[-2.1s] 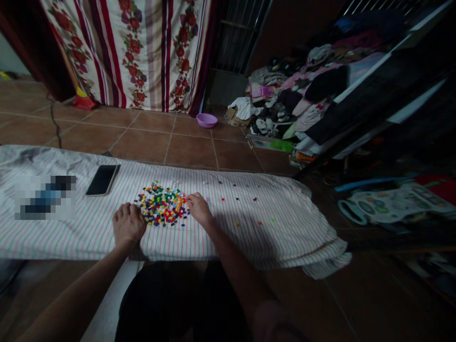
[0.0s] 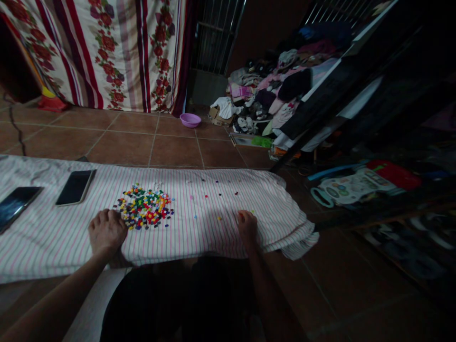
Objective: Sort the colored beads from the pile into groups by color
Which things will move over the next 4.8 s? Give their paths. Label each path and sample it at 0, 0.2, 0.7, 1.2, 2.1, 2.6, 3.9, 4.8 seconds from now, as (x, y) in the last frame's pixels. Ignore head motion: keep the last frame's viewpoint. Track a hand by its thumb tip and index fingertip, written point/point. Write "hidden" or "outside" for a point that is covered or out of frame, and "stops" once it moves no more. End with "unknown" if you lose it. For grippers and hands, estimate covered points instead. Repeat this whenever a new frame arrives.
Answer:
right hand: (240, 215)/(237, 215) (240, 215)/(236, 214) (240, 215)/(236, 215) (241, 215)/(238, 212) (244, 220)/(241, 211) (240, 214)/(238, 209) (164, 213)/(164, 213) (167, 209)/(165, 208)

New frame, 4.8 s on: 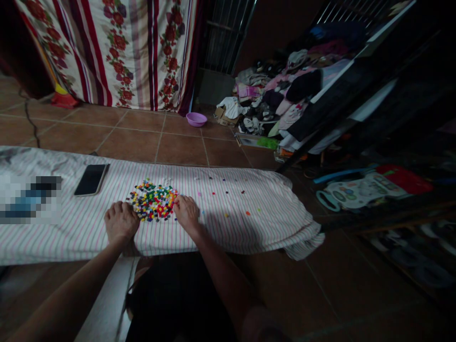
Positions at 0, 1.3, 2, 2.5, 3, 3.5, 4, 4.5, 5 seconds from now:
red bead: (175, 201) (213, 193) stops
black bead: hidden hidden hidden hidden hidden (176, 208) (212, 193) (226, 190) (227, 191)
right hand: (176, 204)/(174, 203) (214, 195)/(210, 192) (213, 196)/(210, 193) (190, 201)/(186, 199) (177, 211)/(173, 208) (175, 210)/(173, 210) (216, 197)/(209, 195) (228, 192)/(223, 191) (228, 194)/(224, 190)

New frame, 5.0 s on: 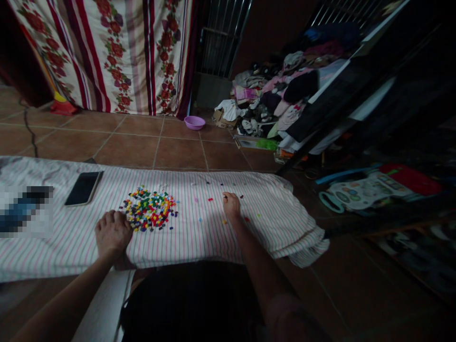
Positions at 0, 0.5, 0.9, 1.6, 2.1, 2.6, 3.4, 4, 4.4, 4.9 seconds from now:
purple bead: hidden hidden hidden hidden hidden (174, 212) (191, 200) (225, 183) stops
right hand: (226, 199)/(222, 195) (225, 200)/(221, 195) (227, 200)/(223, 195) (227, 200)/(223, 196) (207, 198)/(203, 195) (174, 214)/(173, 214) (194, 204)/(189, 200) (226, 184)/(222, 183) stops

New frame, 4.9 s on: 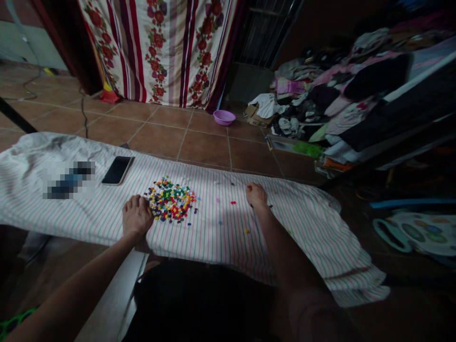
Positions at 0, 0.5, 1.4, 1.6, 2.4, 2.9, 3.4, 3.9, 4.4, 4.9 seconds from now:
dark gray bead: hidden hidden hidden (183, 216) (216, 199) (235, 186) stops
right hand: (249, 188)/(247, 187) (220, 194)/(218, 193) (181, 220)/(181, 220) (184, 218)/(183, 218) (217, 201)/(212, 199) (236, 190)/(232, 185) (235, 189)/(232, 186) (233, 186)/(232, 184) (233, 188)/(232, 185) (238, 185)/(234, 183)

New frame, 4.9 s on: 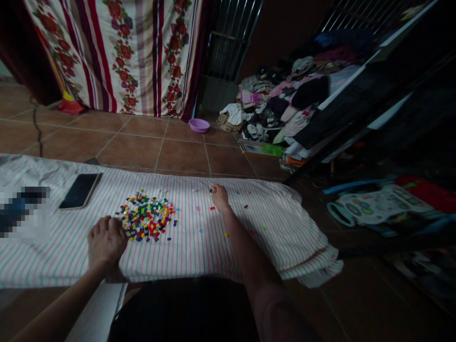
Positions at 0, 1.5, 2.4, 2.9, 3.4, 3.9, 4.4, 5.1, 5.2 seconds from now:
black bead: hidden hidden hidden (159, 227) (203, 212) (233, 206) stops
right hand: (215, 190)/(212, 188) (168, 233)/(164, 233) (161, 228)/(159, 228) (161, 228)/(159, 228) (206, 215)/(202, 211) (236, 208)/(232, 205) (229, 208)/(226, 204) stops

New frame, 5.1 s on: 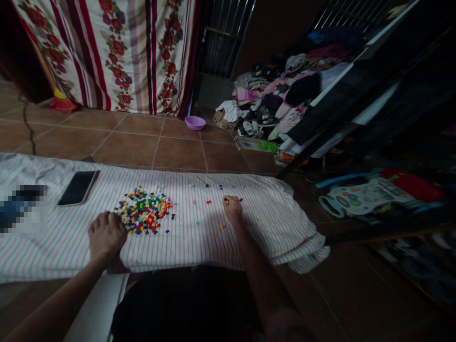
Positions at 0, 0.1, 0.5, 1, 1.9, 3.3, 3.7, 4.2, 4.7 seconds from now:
red-orange bead: hidden hidden hidden hidden hidden (166, 208) (219, 192) (228, 188) (236, 185)
right hand: (225, 202)/(224, 199) (226, 202)/(224, 199) (226, 199)/(225, 198) (216, 199)/(214, 197) (148, 220)/(146, 225) (170, 216)/(166, 214) (220, 196)/(217, 193) unknown

